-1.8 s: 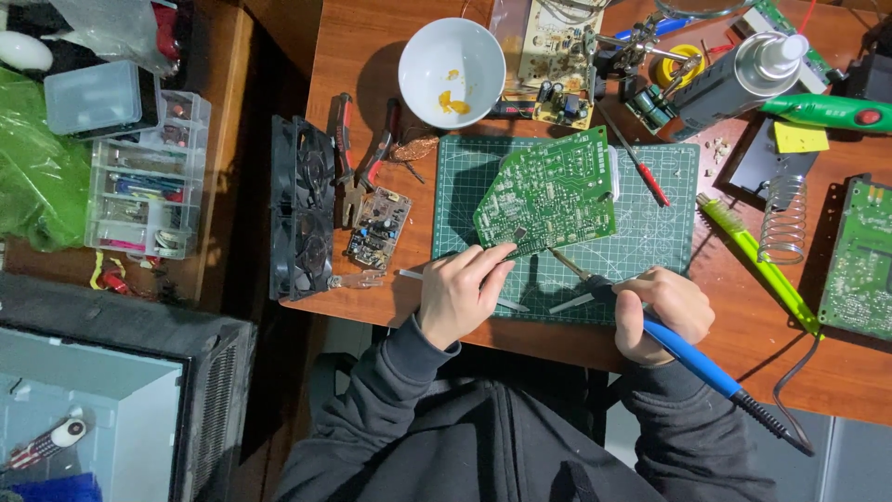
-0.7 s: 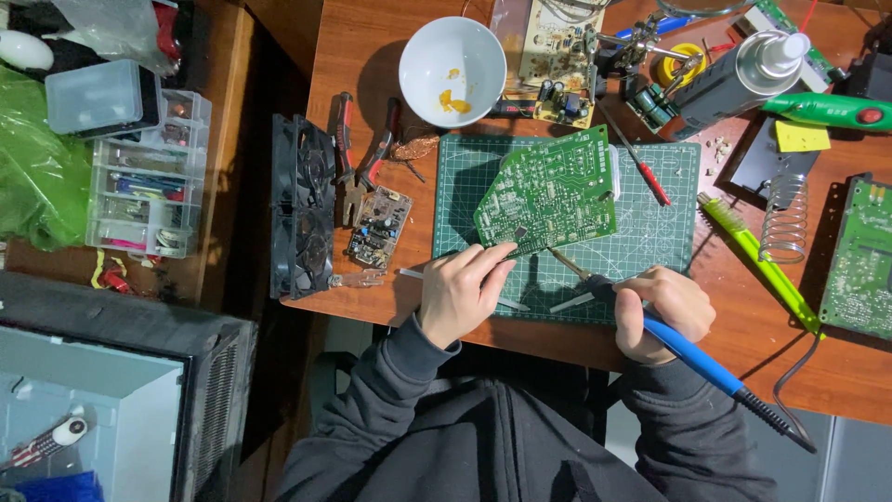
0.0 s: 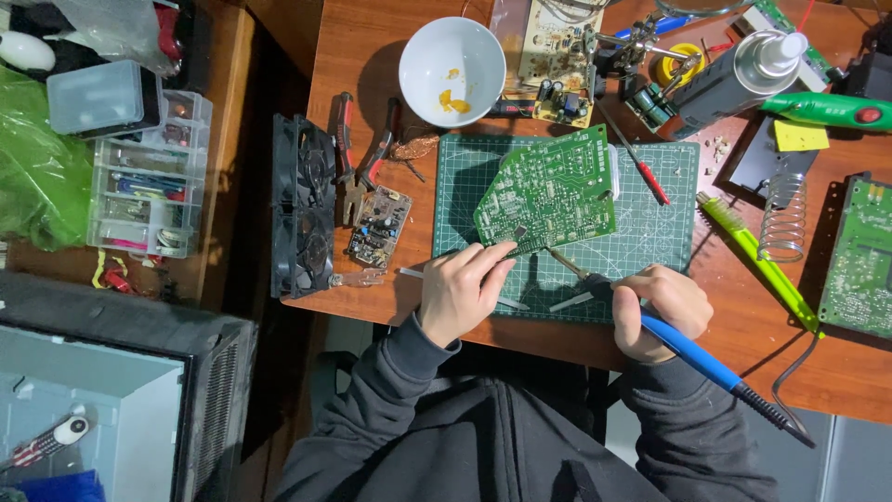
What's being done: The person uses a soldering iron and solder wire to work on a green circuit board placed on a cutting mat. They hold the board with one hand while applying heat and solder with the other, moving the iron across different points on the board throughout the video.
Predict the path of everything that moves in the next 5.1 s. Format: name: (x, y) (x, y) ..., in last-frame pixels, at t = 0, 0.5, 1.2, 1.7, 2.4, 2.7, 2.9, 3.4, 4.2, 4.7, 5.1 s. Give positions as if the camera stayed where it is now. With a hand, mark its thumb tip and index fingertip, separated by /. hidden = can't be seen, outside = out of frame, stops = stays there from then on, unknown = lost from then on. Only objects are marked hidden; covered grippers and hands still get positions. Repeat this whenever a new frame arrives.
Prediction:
right hand: (618, 281)/(615, 295) (618, 284)/(614, 298) (620, 283)/(614, 295) (620, 281)/(613, 294) (606, 277)/(602, 289) (608, 277)/(605, 291) (610, 278)/(606, 292) (609, 278)/(605, 291) (630, 286)/(616, 295) (632, 287)/(620, 300) (642, 313)/(625, 315)

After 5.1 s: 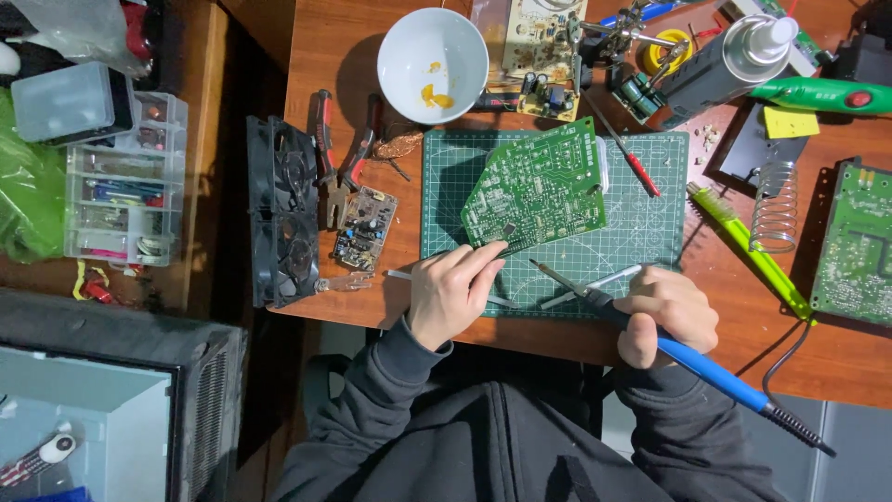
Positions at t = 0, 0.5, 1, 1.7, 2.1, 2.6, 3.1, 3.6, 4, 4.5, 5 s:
right hand: (634, 309)/(617, 311) (627, 311)/(612, 316) (634, 309)/(618, 312) (651, 288)/(629, 292) (633, 281)/(616, 290) (630, 284)/(613, 293) (625, 287)/(613, 296) (628, 287)/(614, 294) (627, 287)/(614, 295) (623, 285)/(611, 291) (633, 288)/(617, 295)

